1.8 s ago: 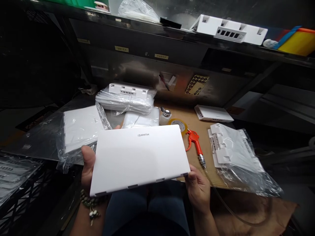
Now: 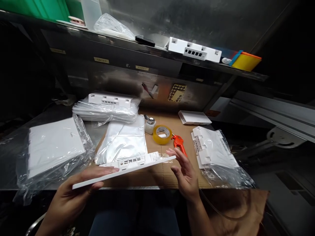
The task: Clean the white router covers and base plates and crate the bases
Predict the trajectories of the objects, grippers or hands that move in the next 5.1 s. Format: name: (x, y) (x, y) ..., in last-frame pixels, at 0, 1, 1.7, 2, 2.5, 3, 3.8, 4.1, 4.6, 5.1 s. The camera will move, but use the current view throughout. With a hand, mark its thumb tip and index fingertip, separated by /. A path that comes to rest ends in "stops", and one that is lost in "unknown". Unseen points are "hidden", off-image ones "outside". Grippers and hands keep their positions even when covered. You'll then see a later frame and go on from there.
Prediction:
white Huawei router cover: (125, 168) (122, 168) (101, 152) (104, 151) (107, 155) (110, 154) (104, 165) (110, 178) (120, 177) (118, 168)
small white wipe: (162, 136) (162, 136) (159, 133) (140, 138) (84, 201) (121, 174) (153, 158) (155, 138) (157, 135) (103, 158)
left hand: (104, 177)/(108, 174) (82, 159)/(102, 151) (73, 158)/(83, 145) (86, 156)/(86, 140) (99, 161)/(84, 138) (89, 168)/(81, 141) (69, 186)/(65, 157) (67, 205)/(68, 167) (80, 204)/(88, 161) (120, 182)/(106, 151)
right hand: (172, 166)/(175, 150) (167, 179)/(160, 178) (158, 132)/(162, 132) (143, 142)/(142, 136) (95, 201)/(85, 199) (130, 175)/(124, 172) (160, 161)/(155, 158) (163, 142)/(159, 136) (163, 139)/(161, 135) (128, 158)/(120, 150)

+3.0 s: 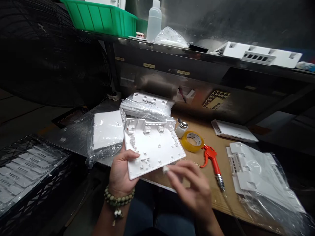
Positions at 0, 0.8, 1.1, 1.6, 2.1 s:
white Huawei router cover: (152, 148) (141, 156) (143, 169) (156, 172) (163, 162)
small white wipe: (165, 169) (193, 163) (205, 143) (205, 141) (176, 150)
left hand: (140, 155)/(131, 131) (120, 165)/(116, 141) (115, 180)/(115, 150) (129, 183)/(132, 149) (165, 176)/(155, 145)
right hand: (172, 173)/(168, 168) (198, 169)/(194, 164) (208, 150)/(206, 143) (208, 147)/(206, 142) (182, 157)/(183, 147)

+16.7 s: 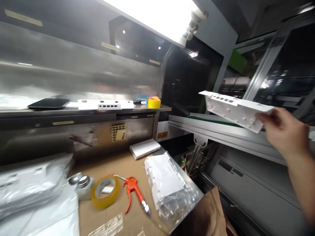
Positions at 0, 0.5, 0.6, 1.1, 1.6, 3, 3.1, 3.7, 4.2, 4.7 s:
white Huawei router cover: (235, 110) outside hidden outside outside outside outside outside outside outside
small white wipe: (107, 189) (107, 189) (107, 189) (107, 189) (107, 189) (107, 189) (107, 189) (107, 189) (104, 181) (101, 173)
right hand: (253, 116)/(258, 114) outside outside outside outside outside outside outside (85, 220)/(86, 215) (97, 176)/(101, 174)

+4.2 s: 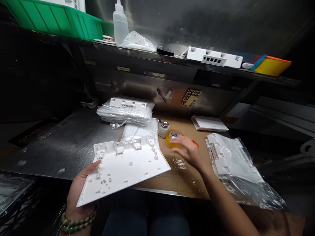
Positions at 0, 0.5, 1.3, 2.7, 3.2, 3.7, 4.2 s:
white Huawei router cover: (124, 168) (120, 162) (123, 160) (124, 156) (120, 157) (117, 163) (119, 176)
small white wipe: (176, 132) (175, 125) (170, 118) (112, 196) (151, 168) (164, 162) (175, 143)
left hand: (105, 166)/(109, 158) (101, 160)/(106, 148) (106, 158)/(113, 150) (117, 159)/(100, 136) (99, 166)/(101, 139) (92, 174)/(87, 145) (86, 190)/(93, 161)
right hand: (173, 148)/(171, 145) (173, 126)/(174, 126) (167, 120)/(170, 120) (122, 195)/(116, 192) (155, 170)/(152, 168) (168, 165)/(165, 162) (178, 146)/(176, 144)

